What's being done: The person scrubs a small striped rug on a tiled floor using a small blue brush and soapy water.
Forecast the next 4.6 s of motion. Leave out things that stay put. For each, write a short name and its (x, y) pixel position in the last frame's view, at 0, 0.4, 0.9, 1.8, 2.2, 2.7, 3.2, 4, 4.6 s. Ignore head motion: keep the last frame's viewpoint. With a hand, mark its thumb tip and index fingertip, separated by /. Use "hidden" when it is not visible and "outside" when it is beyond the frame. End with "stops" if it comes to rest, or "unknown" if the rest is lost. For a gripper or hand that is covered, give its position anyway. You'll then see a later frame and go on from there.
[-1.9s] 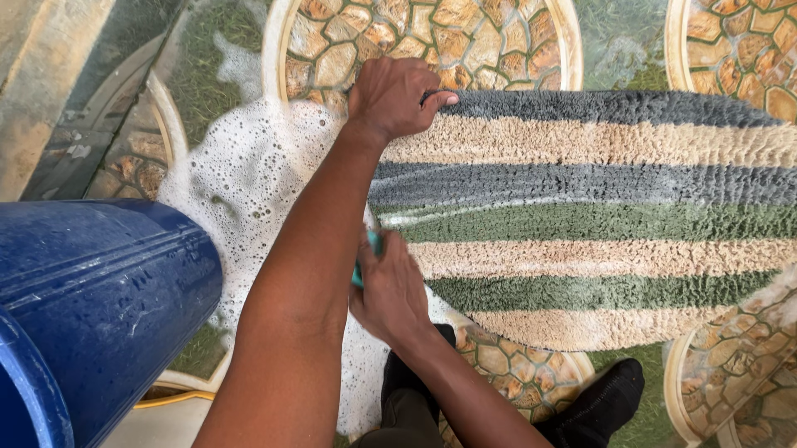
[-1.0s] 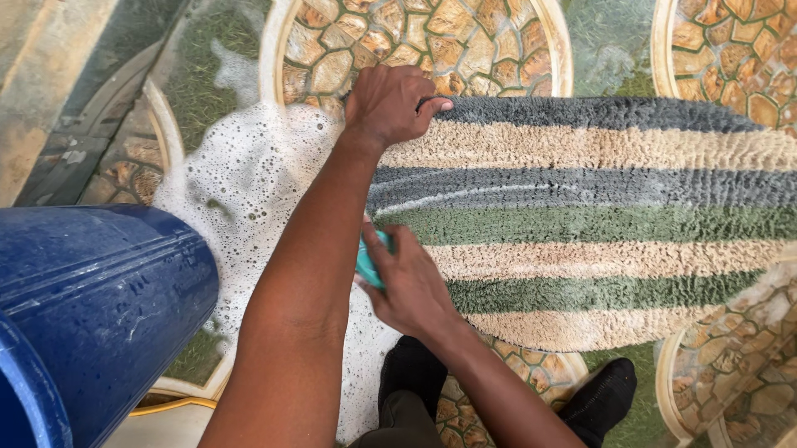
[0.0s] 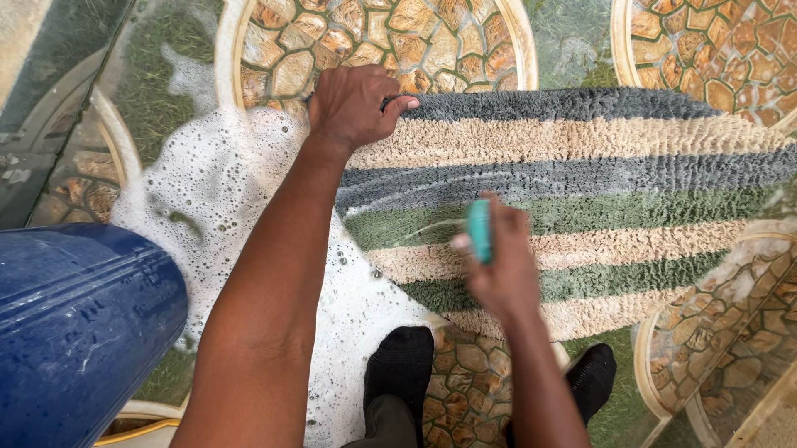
small turquoise scrub brush: (481, 230) (483, 240) (612, 237) (418, 275) (613, 252) (481, 259) (450, 258) (423, 271) (392, 280)
right hand: (464, 238)/(490, 200) (460, 254)/(505, 220) (574, 229)/(638, 211) (399, 284)/(433, 247) (581, 249)/(635, 219) (474, 267)/(481, 225) (435, 276)/(445, 236) (405, 298)/(407, 255) (377, 311)/(382, 262)

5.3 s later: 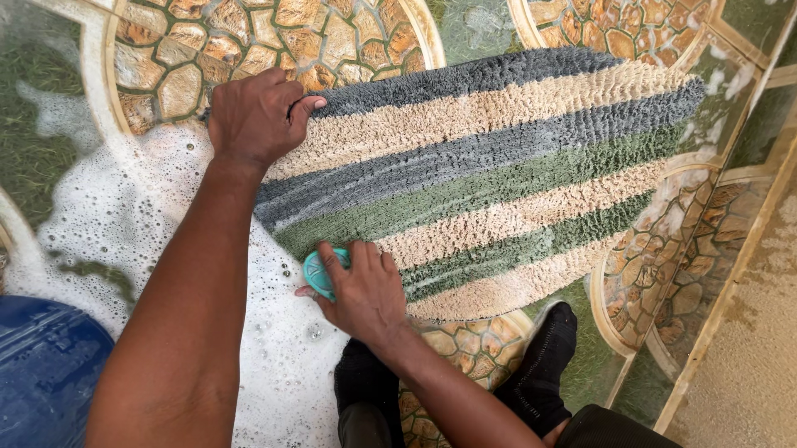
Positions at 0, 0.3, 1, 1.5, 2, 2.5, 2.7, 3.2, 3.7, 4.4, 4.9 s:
small turquoise scrub brush: (325, 271) (527, 191) (562, 199) (420, 245) (335, 276) (502, 195) (338, 272) (522, 183) (477, 200) (409, 219) (322, 276)
right hand: (311, 291)/(330, 244) (490, 196)/(531, 171) (530, 200)/(574, 184) (402, 254)/(420, 217) (315, 291)/(331, 244) (471, 201)/(520, 170) (313, 295)/(328, 242) (492, 189)/(542, 159) (455, 214)/(493, 173) (390, 237)/(417, 187) (304, 296)/(319, 240)

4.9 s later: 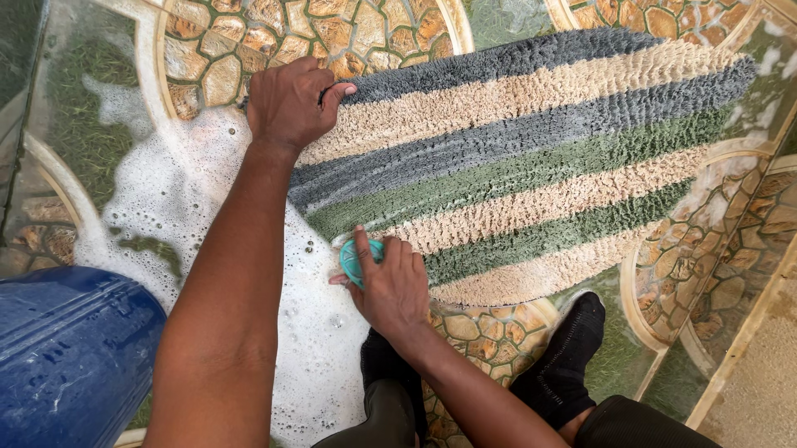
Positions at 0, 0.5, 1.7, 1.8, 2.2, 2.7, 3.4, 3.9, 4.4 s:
small turquoise scrub brush: (359, 260) (571, 191) (405, 227) (477, 193) (396, 231) (565, 196) (564, 187) (433, 215) (333, 248)
right hand: (342, 279)/(357, 226) (543, 190)/(597, 167) (383, 248)/(398, 199) (450, 208)/(481, 163) (375, 250)/(398, 205) (531, 197)/(580, 171) (528, 193)/(575, 165) (413, 233)/(444, 183) (314, 263)/(333, 206)

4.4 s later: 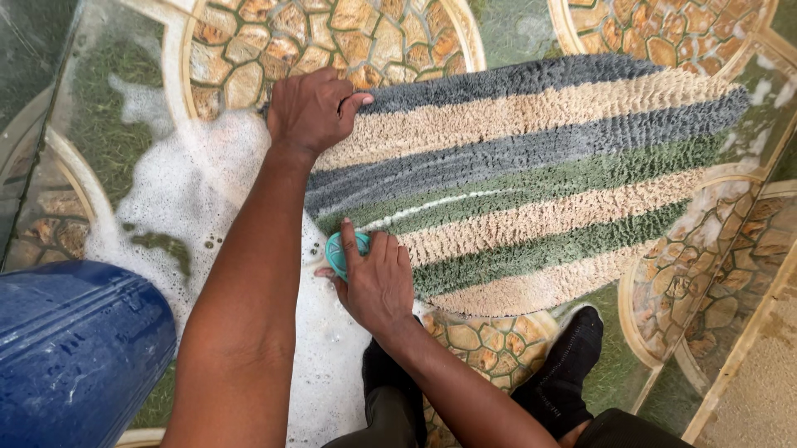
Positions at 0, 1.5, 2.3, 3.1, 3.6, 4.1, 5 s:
small turquoise scrub brush: (344, 254) (351, 266) (319, 232) (421, 263) (543, 229) (522, 239) (491, 252)
left hand: (366, 96)/(344, 104) (368, 94)/(347, 101) (365, 91)/(343, 99) (363, 92)/(340, 98) (358, 92)/(332, 97) (353, 94)/(334, 100) (352, 81)/(323, 90)
right hand: (324, 269)/(347, 213) (345, 294)/(340, 240) (309, 270)/(307, 205) (406, 271)/(430, 231) (508, 226)/(553, 208) (506, 242)/(533, 225) (465, 270)/(484, 227)

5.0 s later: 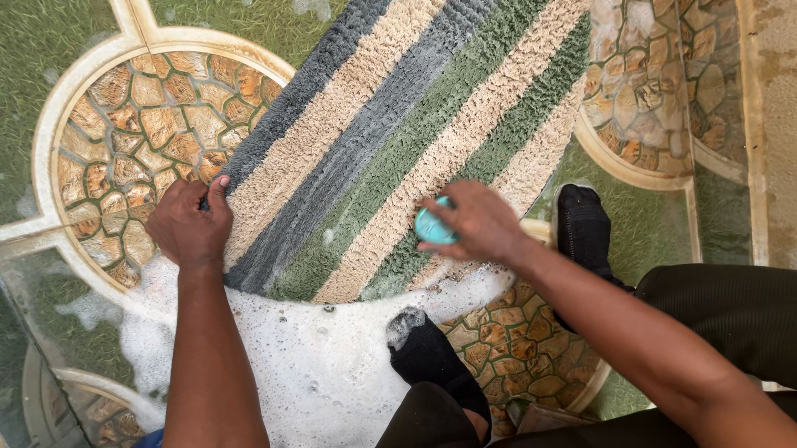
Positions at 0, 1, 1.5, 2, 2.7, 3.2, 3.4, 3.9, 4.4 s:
small turquoise scrub brush: (436, 223) (395, 256) (387, 257) (492, 140) (479, 142) (501, 146) (465, 173) (474, 155) (384, 262)
right hand: (422, 255)/(415, 206) (386, 285)/(380, 235) (368, 274)/(389, 240) (461, 157)/(501, 113) (454, 156)/(490, 111) (476, 171)/(508, 125) (439, 195)/(472, 150) (446, 181)/(472, 135) (375, 290)/(374, 234)

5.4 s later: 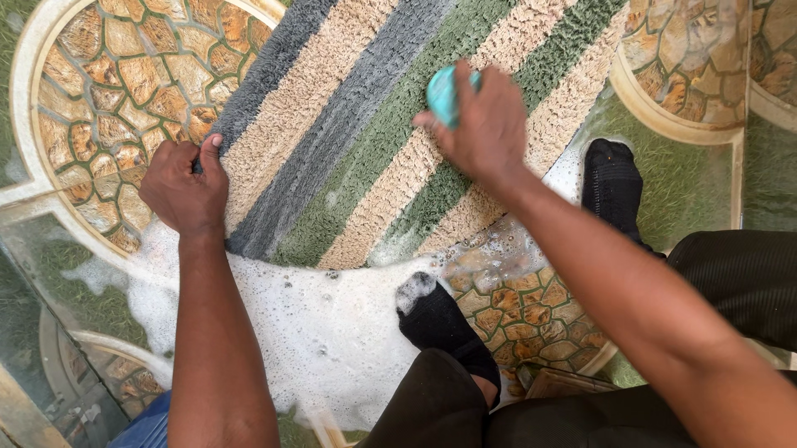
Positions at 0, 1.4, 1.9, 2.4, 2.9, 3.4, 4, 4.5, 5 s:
small turquoise scrub brush: (447, 95) (470, 49) (413, 137) (336, 252) (418, 80) (403, 139) (400, 179) (336, 239) (407, 89)
left hand: (215, 138)/(203, 164) (216, 137)/(204, 164) (219, 132)/(206, 161) (215, 134)/(202, 159) (221, 128)/(207, 156) (222, 127)/(208, 154) (229, 131)/(213, 154) (225, 132)/(216, 156) (232, 129)/(222, 155)
right hand: (416, 120)/(456, 68) (437, 79)/(481, 22) (398, 171)/(414, 112) (332, 279)/(328, 219) (391, 106)/(430, 46) (386, 173)/(408, 112) (387, 208)/(387, 141) (327, 275)/(330, 217) (380, 124)/(415, 55)

